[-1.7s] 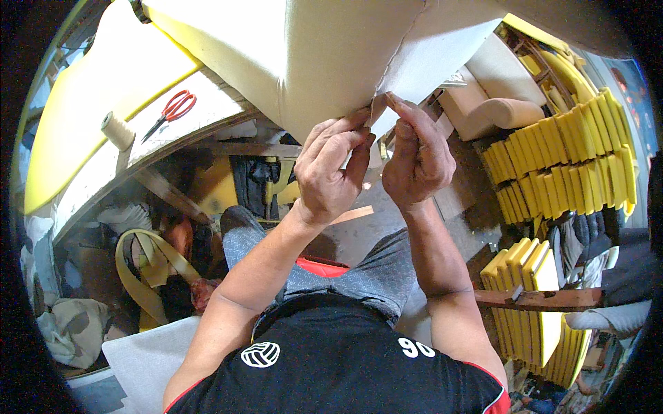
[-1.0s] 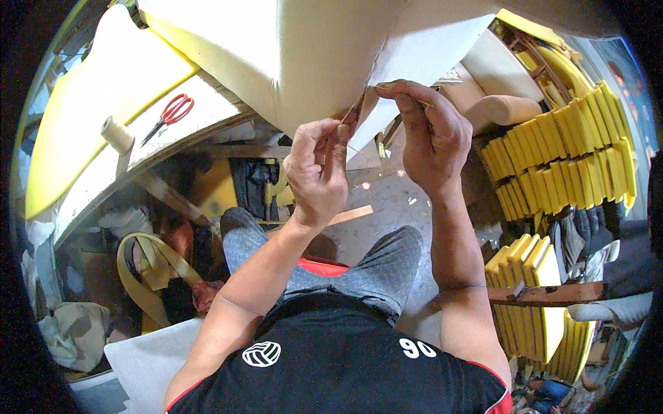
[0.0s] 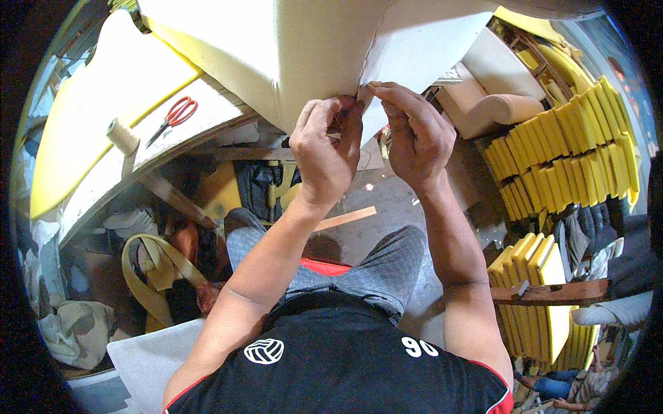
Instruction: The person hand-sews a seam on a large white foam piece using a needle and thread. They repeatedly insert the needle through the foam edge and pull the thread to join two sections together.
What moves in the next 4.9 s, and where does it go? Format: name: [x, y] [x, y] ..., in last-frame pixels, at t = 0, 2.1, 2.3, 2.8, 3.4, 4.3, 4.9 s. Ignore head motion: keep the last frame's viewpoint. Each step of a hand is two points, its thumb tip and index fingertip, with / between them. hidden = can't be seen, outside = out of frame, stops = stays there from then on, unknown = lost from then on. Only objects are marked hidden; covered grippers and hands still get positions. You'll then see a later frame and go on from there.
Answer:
curved sewing needle: [366, 85] [362, 85] [361, 83] [392, 72] [414, 101] hidden hidden
beige sewing thread: hidden hidden hidden [368, 90] [374, 112] [295, 172] [272, 186]
left hand: [353, 112]/[348, 102] [349, 112]/[348, 108] [345, 119]/[343, 113] [362, 175]/[354, 160] [342, 136]/[342, 136] [222, 312]/[218, 308] [212, 273]/[210, 272]
right hand: [381, 104]/[379, 90] [375, 81]/[373, 78] [373, 79]/[373, 79] [409, 94]/[393, 82] [409, 110]/[398, 87] [369, 144]/[371, 118] [331, 148]/[323, 136]

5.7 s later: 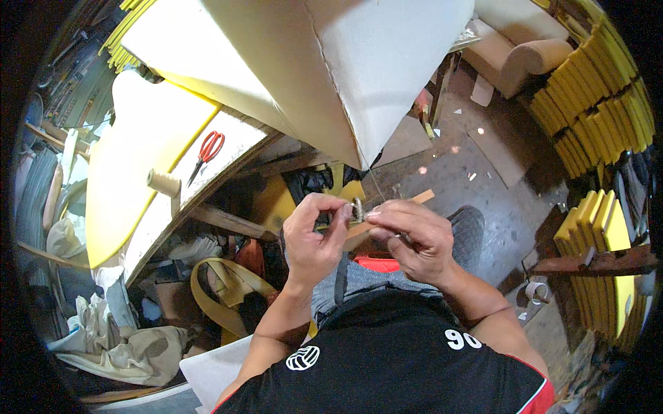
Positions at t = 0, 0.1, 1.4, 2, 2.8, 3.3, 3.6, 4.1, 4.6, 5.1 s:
curved sewing needle: [362, 216] [376, 189] [353, 99] [350, 100] [348, 94] [350, 92] [351, 93] [351, 94] [345, 95] [343, 88]
beige sewing thread: [375, 184] [374, 169] [349, 151] [352, 153] hidden hidden hidden hidden hidden hidden
left hand: [345, 209]/[341, 206] [360, 194]/[351, 188] [327, 107]/[318, 108] [328, 106]/[319, 108] [359, 147]/[352, 138] [361, 143]/[352, 140] [361, 145]/[354, 141] [362, 147]/[355, 141] [364, 146]/[355, 140] [365, 145]/[362, 141]
right hand: [375, 235]/[373, 215] [397, 210]/[396, 195] [374, 124]/[374, 111] [367, 120]/[366, 107] [372, 114]/[362, 94] [375, 109]/[363, 95] [375, 112]/[364, 97] [374, 107]/[361, 91] [361, 89]/[358, 84] [350, 88]/[355, 82]

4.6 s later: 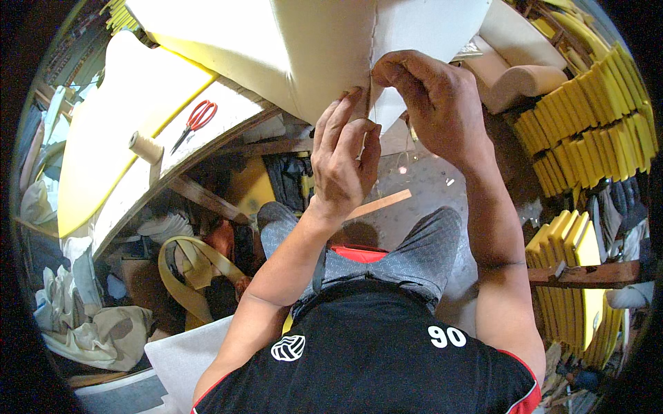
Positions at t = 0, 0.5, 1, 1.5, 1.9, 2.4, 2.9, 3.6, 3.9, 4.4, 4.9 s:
curved sewing needle: [372, 75] [370, 68] [390, 60] [395, 73] [443, 116] [391, 112] [356, 111] [356, 186] [355, 217] [284, 175] [367, 184]
beige sewing thread: hidden hidden [376, 77] [386, 110] [392, 93] [325, 145] [316, 193] [358, 163] [367, 173] [327, 189] [349, 173]
left hand: [372, 129]/[367, 121] [373, 129]/[372, 123] [377, 147]/[368, 131] [362, 100]/[376, 101] [348, 160]/[342, 165] [259, 267]/[256, 273] [256, 317]/[254, 320] [310, 251]/[309, 245] [341, 236]/[338, 232] [284, 181]/[279, 175] [374, 229]/[368, 200]
right hand: [389, 72]/[385, 68] [379, 70]/[381, 66] [396, 76]/[390, 59] [403, 79]/[386, 59] [457, 129]/[431, 94] [436, 168]/[426, 122] [355, 130]/[336, 112] [338, 224]/[326, 200] [382, 213]/[380, 204] [450, 203]/[455, 180] [397, 223]/[394, 212]

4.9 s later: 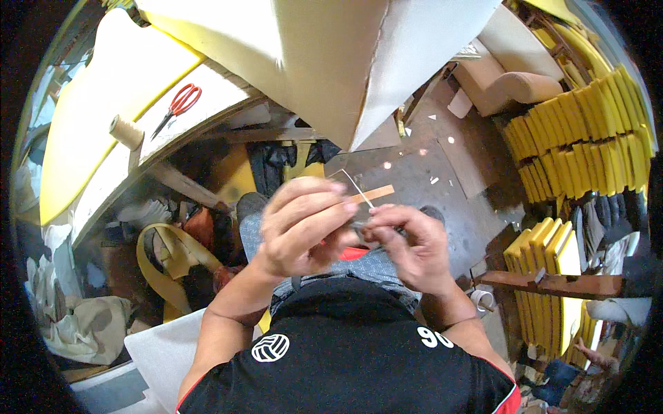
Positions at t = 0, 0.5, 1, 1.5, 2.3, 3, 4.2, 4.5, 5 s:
curved sewing needle: [355, 186] [368, 153] [378, 123] [379, 109] [380, 87] [377, 84] [374, 76] [377, 78] [375, 82]
beige sewing thread: [337, 174] [449, 239] [409, 162] [413, 145] [386, 136] [377, 133] stops
left hand: [361, 235]/[356, 204] [379, 226]/[385, 215] [391, 132]/[394, 119] [371, 103]/[358, 96] [368, 94]/[360, 97] stops
right hand: [385, 230]/[382, 218] [553, 248]/[551, 244] [495, 283]/[491, 287] [495, 186]/[494, 175] [413, 105]/[408, 93] [391, 106]/[397, 99] [397, 84]/[392, 76] [405, 88]/[399, 82] [396, 96]/[391, 86]

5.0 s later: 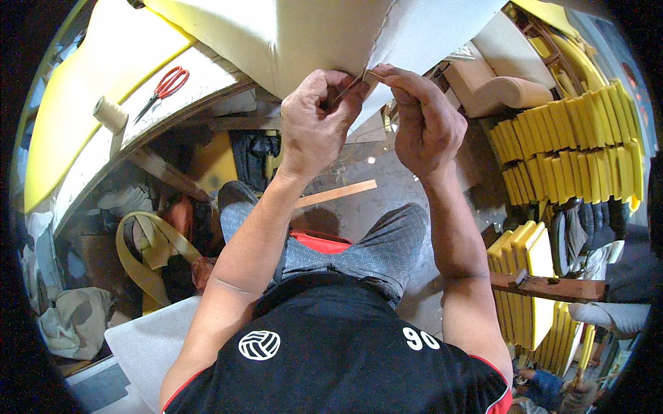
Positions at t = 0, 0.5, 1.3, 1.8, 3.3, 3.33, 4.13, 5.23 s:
curved sewing needle: [373, 71] [377, 69] [375, 66] [375, 67] [385, 59] [386, 56] hidden hidden
beige sewing thread: [373, 119] [372, 118] [402, 86] hidden [394, 61] [396, 57] [400, 103] [333, 113]
left hand: [361, 88]/[354, 86] [356, 92]/[352, 84] [362, 88]/[355, 87] [358, 88]/[354, 84] [346, 99]/[343, 83] [352, 99]/[348, 84] [294, 156]/[291, 156] [219, 305]/[217, 301]
right hand: [393, 88]/[389, 77] [395, 87]/[396, 78] [399, 81]/[391, 68] [396, 82]/[389, 67] [387, 70]/[382, 60] [392, 72]/[388, 59] [462, 164]/[449, 133] [327, 131]/[312, 115]

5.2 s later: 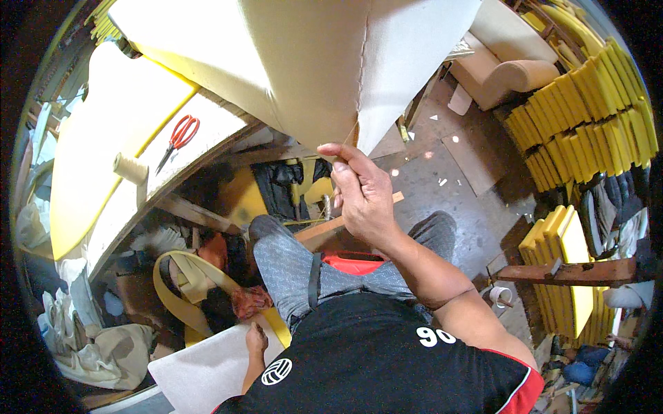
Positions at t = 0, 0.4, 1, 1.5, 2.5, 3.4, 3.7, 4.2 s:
curved sewing needle: hidden hidden [330, 253] [370, 221] [366, 109] stops
beige sewing thread: [347, 137] [294, 204] [359, 202] [385, 188] [364, 149] [367, 154] stops
left hand: [260, 331]/[258, 328] [237, 272]/[235, 270] [318, 255]/[317, 248] [352, 219]/[346, 212] [337, 121]/[332, 120] [336, 119]/[331, 119] [335, 120]/[331, 119] [338, 133]/[334, 127]
right hand: [339, 165]/[322, 152] [359, 171]/[354, 153] [348, 265]/[339, 247] [389, 234]/[387, 224] [388, 136]/[386, 127] [387, 139]/[386, 134] [383, 140]/[380, 134] [388, 133]/[384, 127]

